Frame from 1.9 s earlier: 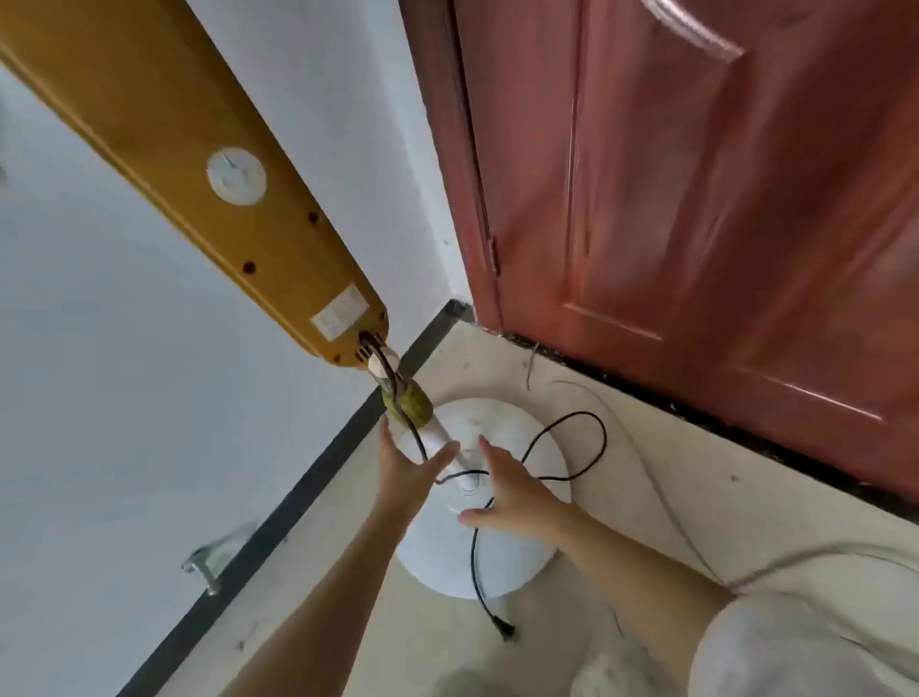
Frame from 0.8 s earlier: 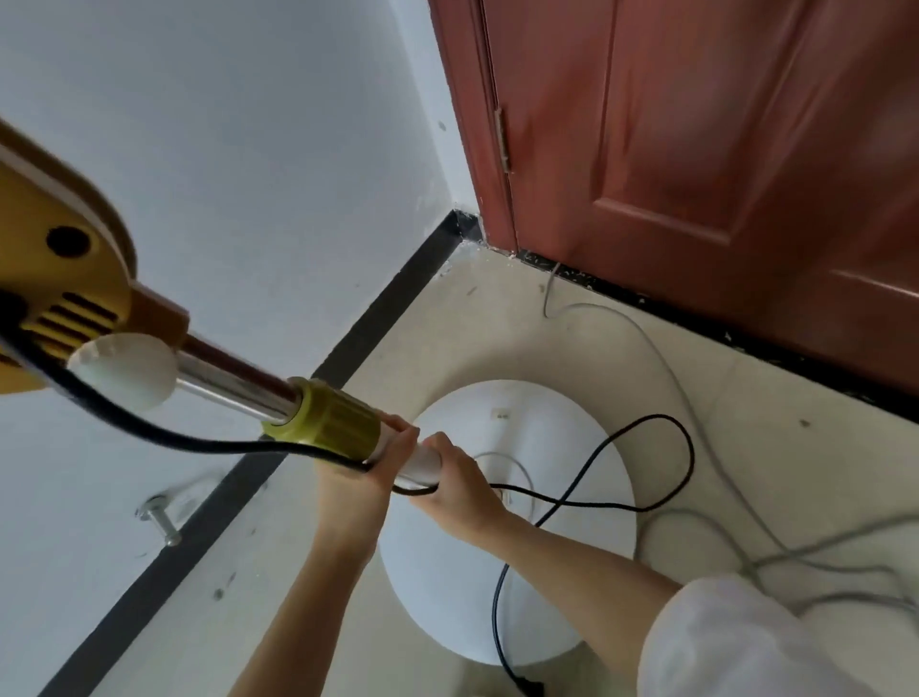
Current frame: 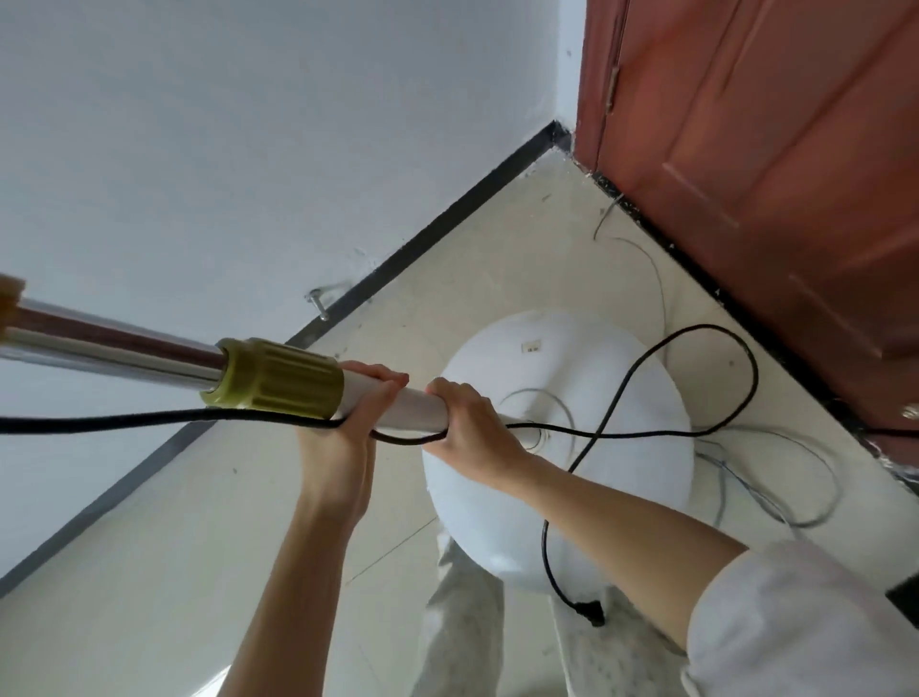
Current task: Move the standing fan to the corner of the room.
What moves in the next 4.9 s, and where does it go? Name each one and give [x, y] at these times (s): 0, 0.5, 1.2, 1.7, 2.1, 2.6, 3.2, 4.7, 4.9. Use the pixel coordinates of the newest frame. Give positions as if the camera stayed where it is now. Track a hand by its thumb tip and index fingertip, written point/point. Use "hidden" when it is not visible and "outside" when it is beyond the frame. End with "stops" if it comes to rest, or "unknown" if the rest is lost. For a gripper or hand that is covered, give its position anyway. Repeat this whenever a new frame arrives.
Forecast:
yellow and white standing fan: [280, 382] outside outside outside outside outside outside outside outside
black power cord with plug: [597, 434] [540, 638] outside outside outside outside outside outside outside
left hand: [401, 389]/[388, 376] outside outside outside outside outside outside outside outside
right hand: [430, 422]/[430, 401] [308, 607]/[296, 591] outside outside outside outside outside outside outside

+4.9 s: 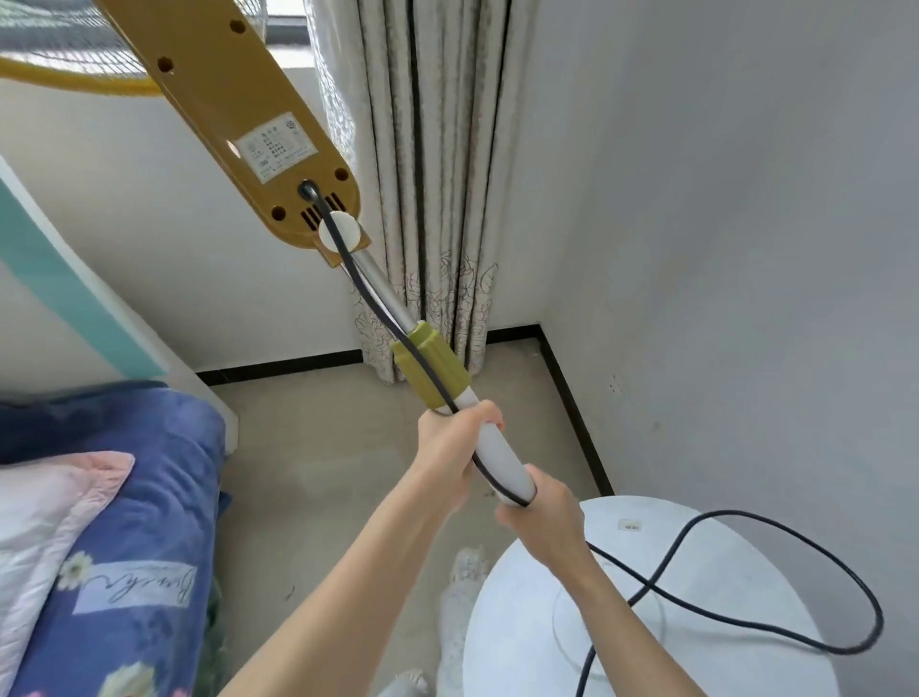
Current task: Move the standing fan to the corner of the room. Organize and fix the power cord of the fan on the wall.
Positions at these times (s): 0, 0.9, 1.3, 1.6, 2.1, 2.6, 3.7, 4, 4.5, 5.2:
yellow and white standing fan: [431, 365] [380, 204] [393, 279] [397, 321] [410, 357] [424, 348] [493, 336] [483, 337] [482, 345] [480, 347]
black power cord with plug: [650, 585] [480, 307] [479, 348] [473, 374] [477, 399] [485, 386] [510, 368] [507, 365] [501, 394] [524, 374]
left hand: [500, 421]/[484, 409] [420, 240]/[408, 231] [426, 301]/[422, 296] [427, 336]/[423, 334] [437, 368]/[431, 366] [451, 361]/[445, 356] [500, 357]/[487, 347] [495, 359]/[480, 347] [496, 360]/[480, 357] [528, 363]/[524, 365]
right hand: [508, 505]/[521, 502] [408, 296]/[422, 287] [418, 339]/[425, 332] [420, 366]/[426, 358] [428, 396]/[434, 391] [442, 386]/[446, 381] [475, 373]/[484, 360] [471, 374]/[481, 361] [485, 381]/[487, 380] [520, 375]/[524, 384]

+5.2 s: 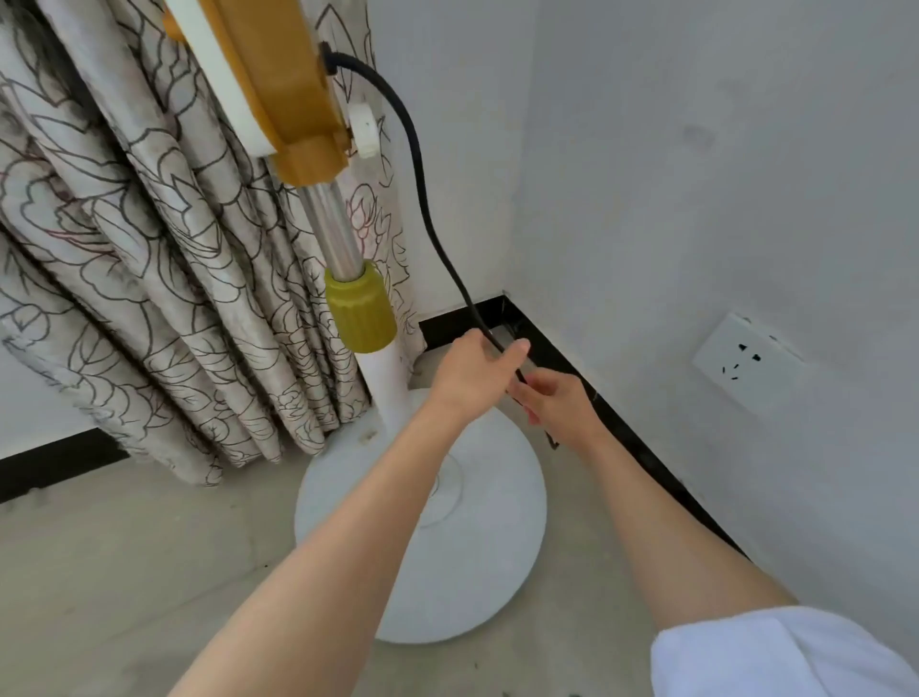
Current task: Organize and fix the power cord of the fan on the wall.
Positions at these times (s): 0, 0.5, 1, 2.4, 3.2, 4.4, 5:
black power cord with plug: [517, 374] [560, 280] [586, 271] [727, 155] [726, 167] [827, 291] [849, 314]
left hand: [522, 336]/[512, 348] [464, 253]/[494, 270] [539, 241]/[534, 273] [660, 120]/[644, 136] [652, 129]/[637, 147] [787, 287]/[808, 272] [815, 261]/[794, 263]
right hand: [506, 381]/[523, 404] [604, 285]/[610, 275] [624, 297]/[609, 300] [784, 208]/[751, 236] [775, 203]/[748, 247] [844, 322]/[844, 324] [887, 364]/[871, 372]

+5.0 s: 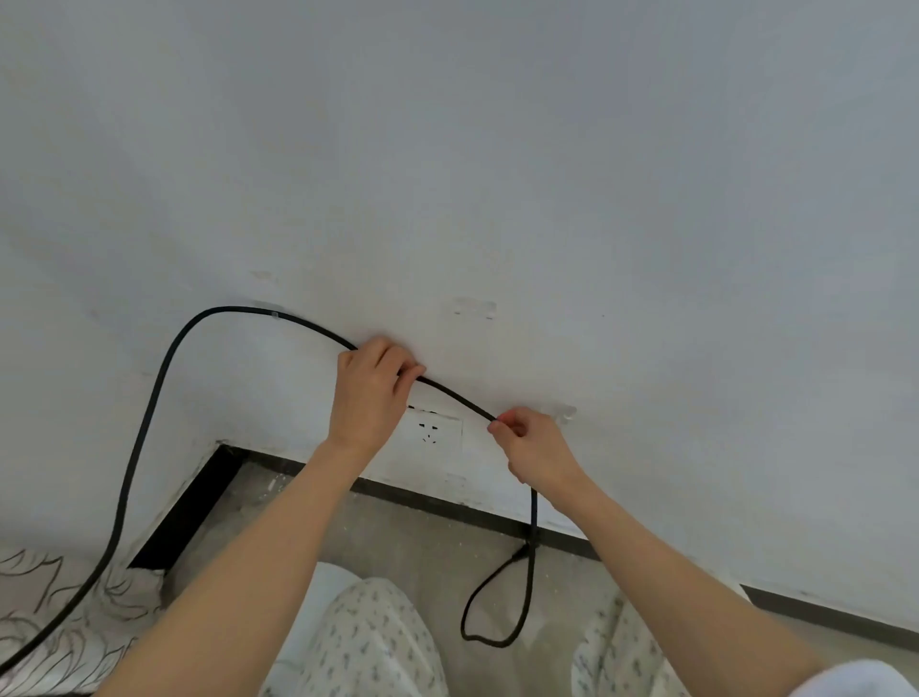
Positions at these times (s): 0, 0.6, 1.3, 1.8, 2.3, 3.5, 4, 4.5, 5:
black power cord with plug: [455, 395] [491, 399] [493, 311] [485, 308] [527, 315] [530, 341] [529, 302] [533, 280] [570, 322]
left hand: [415, 367]/[405, 375] [469, 386]/[460, 384] [435, 319]/[426, 324] [431, 303]/[425, 303] [501, 385]/[503, 395] [561, 387]/[543, 417] [499, 440]/[507, 446] [478, 543]/[483, 566] [434, 522]/[431, 536]
right hand: [492, 418]/[488, 428] [512, 411]/[505, 412] [538, 329]/[533, 322] [553, 333]/[569, 359] [564, 464]/[547, 505] [604, 452]/[591, 481] [551, 452]/[532, 478] [553, 450]/[531, 472] [493, 486]/[484, 488]

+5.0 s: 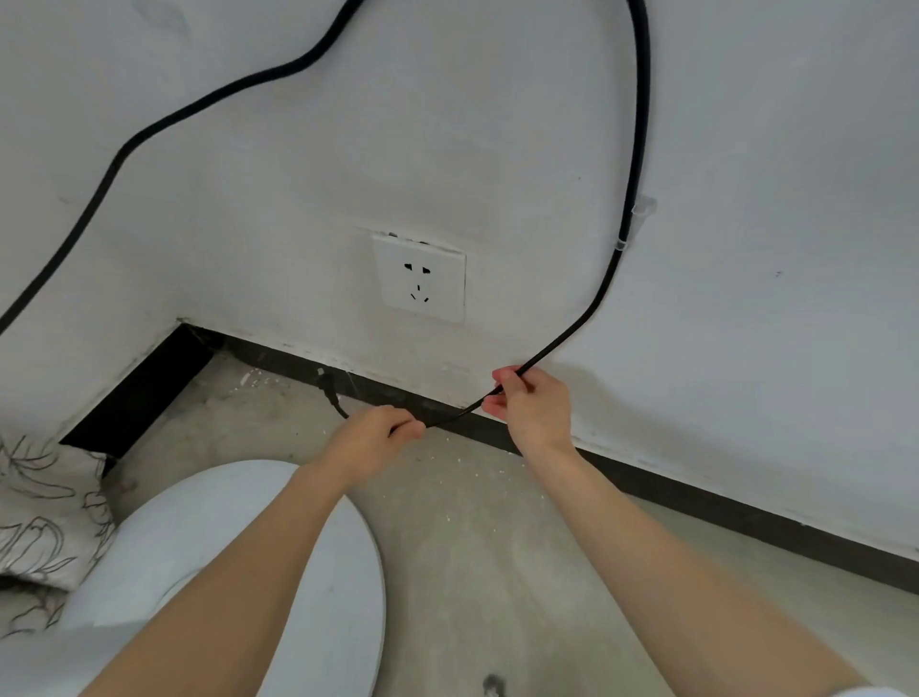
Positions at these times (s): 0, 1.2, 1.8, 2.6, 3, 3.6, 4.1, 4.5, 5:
black power cord with plug: [638, 129] [629, 288] [630, 305] [635, 28] [604, 5] [544, 19] outside [463, 4] [466, 7]
left hand: [422, 418]/[419, 436] [445, 372]/[438, 390] [410, 369]/[401, 373] [354, 363]/[352, 338] [318, 324]/[318, 299] [146, 154]/[160, 177] [75, 0]/[82, 29] [78, 3]/[93, 48] [97, 32]/[111, 75]
right hand: [503, 371]/[491, 374] [518, 350]/[516, 364] [534, 367]/[530, 383] [545, 369]/[536, 380] [490, 418]/[504, 442] [288, 103]/[264, 69] [265, 19]/outside [299, 53]/[271, 33] [309, 60]/[276, 33]

